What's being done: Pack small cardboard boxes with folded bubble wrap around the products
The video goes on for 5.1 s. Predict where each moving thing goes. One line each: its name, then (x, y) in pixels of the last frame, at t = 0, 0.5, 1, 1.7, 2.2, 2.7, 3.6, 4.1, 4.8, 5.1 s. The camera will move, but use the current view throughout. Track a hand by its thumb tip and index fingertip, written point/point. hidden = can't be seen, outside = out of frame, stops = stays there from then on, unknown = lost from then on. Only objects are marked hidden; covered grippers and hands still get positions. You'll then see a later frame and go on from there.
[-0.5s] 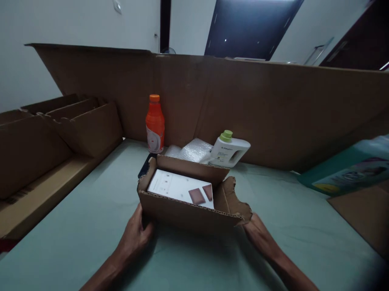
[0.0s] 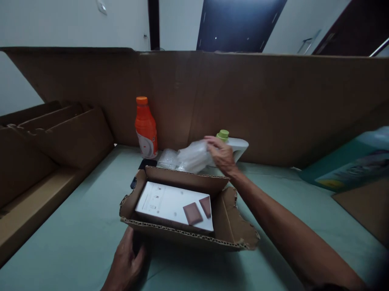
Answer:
small cardboard box with white product carton: (182, 212) (176, 218) (203, 196) stops
bubble wrap strip: (196, 154) (279, 246) (279, 246) outside outside outside outside outside outside (187, 290)
left hand: (146, 238)/(144, 224) (145, 241)/(142, 221) (172, 216)/(167, 201) outside/(180, 276) outside outside outside/(118, 283) (165, 224)/(156, 192) (163, 226)/(157, 194) outside
right hand: (207, 146)/(204, 147) (290, 244)/(288, 229) (230, 225)/(223, 207) outside outside outside outside (241, 237)/(245, 209) (229, 229)/(227, 207) outside

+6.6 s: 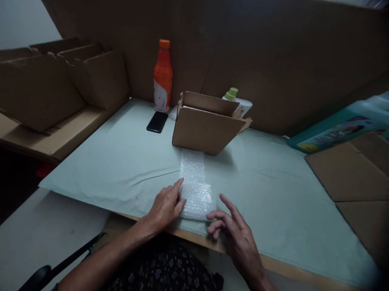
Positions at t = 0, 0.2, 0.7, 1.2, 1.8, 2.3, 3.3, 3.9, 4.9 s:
small cardboard box with white product carton: (207, 126) (207, 126) (207, 126) (207, 126) (207, 126) (207, 126) (211, 123) (212, 120) (189, 146)
bubble wrap strip: (194, 188) (194, 185) (187, 189) (189, 195) (186, 199) (204, 209) (235, 121) (232, 122) (207, 162)
left hand: (182, 204)/(189, 187) (181, 195)/(184, 176) (178, 207)/(184, 192) (177, 206)/(184, 191) (180, 197)/(167, 180) (198, 188)/(204, 163) (194, 118)/(199, 117) (195, 117)/(202, 112) (161, 163)/(150, 147)
right hand: (226, 207)/(211, 195) (209, 223)/(207, 204) (203, 204)/(197, 198) (197, 205)/(192, 197) (193, 197)/(189, 193) (211, 199)/(211, 198) (244, 117)/(244, 117) (237, 116)/(238, 121) (212, 182)/(212, 160)

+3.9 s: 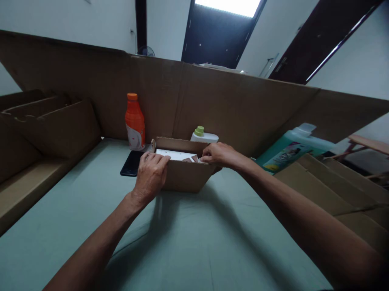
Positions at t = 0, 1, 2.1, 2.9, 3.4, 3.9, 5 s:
small cardboard box with white product carton: (181, 168) (163, 206) (270, 192) hidden hidden hidden (268, 190)
bubble wrap strip: (202, 160) (188, 210) hidden hidden hidden hidden hidden
small cardboard box with red snack bag: (64, 129) (64, 129) (64, 129) (64, 129) (64, 129) (64, 129) (94, 231)
bubble wrap strip: hidden (180, 156) (180, 156) (180, 156) (177, 152) (156, 191) (161, 188)
left hand: (165, 164)/(172, 158) (128, 231)/(116, 205) (188, 231)/(187, 209) (177, 243)/(183, 225) (156, 232)/(163, 213) (55, 127)/(36, 109) (38, 282)/(18, 247)
right hand: (205, 158)/(206, 162) (194, 241)/(189, 212) (270, 222)/(291, 205) unknown

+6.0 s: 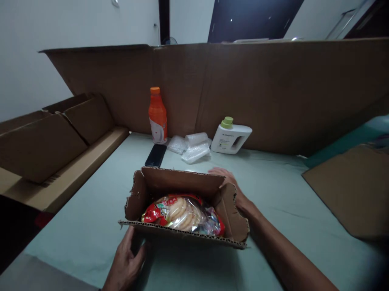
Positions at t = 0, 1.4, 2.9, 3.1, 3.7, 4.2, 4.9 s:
small cardboard box with red snack bag: (185, 212) (197, 176) (197, 176) (197, 176) (197, 176) (199, 184) (197, 175)
bubble wrap strip: hidden (255, 202) (186, 244) (163, 236) (182, 241) (182, 241) (185, 258)
left hand: (147, 238)/(143, 223) (166, 225)/(161, 203) (150, 225)/(156, 209) (170, 263)/(178, 240) (164, 202)/(160, 177) (166, 207)/(165, 190) (137, 214)/(140, 201)
right hand: (218, 182)/(213, 177) (270, 209)/(263, 203) (252, 249)/(251, 234) (197, 256)/(187, 238) (230, 218)/(230, 199) (220, 210)/(219, 203) (225, 275)/(223, 253)

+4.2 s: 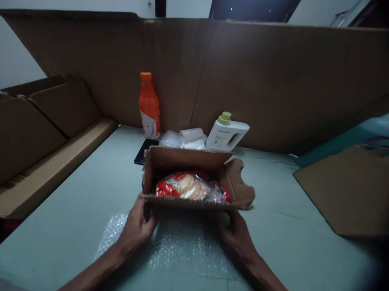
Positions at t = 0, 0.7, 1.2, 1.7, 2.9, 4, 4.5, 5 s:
small cardboard box with red snack bag: (193, 186) (192, 176) (192, 176) (192, 176) (192, 176) (192, 176) (197, 180) (199, 178)
bubble wrap strip: (173, 247) (176, 264) outside (141, 263) (157, 272) (175, 288) (217, 153) (165, 166)
left hand: (156, 210)/(156, 190) (123, 218)/(127, 204) outside outside/(111, 273) outside/(141, 278) (151, 283)/(161, 254) (159, 193)/(169, 190) (158, 195)/(167, 193)
right hand: (214, 213)/(213, 204) (218, 285)/(215, 259) outside outside outside outside/(174, 274) (225, 163)/(220, 158) (171, 173)/(160, 173)

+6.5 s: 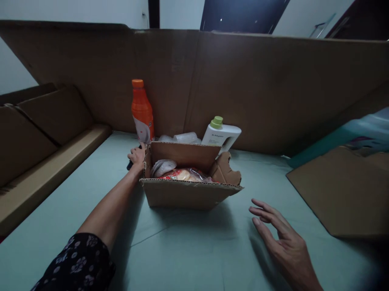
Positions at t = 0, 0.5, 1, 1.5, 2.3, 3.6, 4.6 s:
small cardboard box with red snack bag: (187, 179) (187, 179) (216, 221) (218, 223) outside outside hidden
bubble wrap strip: (163, 167) (163, 166) (178, 197) (183, 195) (307, 235) hidden hidden
left hand: (149, 151)/(145, 147) (142, 186)/(146, 174) (164, 260)/(159, 221) (182, 262)/(172, 226) (268, 264)/(276, 245) outside unknown
right hand: (255, 218)/(249, 212) (218, 212)/(219, 192) (246, 256)/(244, 249) (249, 265)/(244, 237) outside unknown

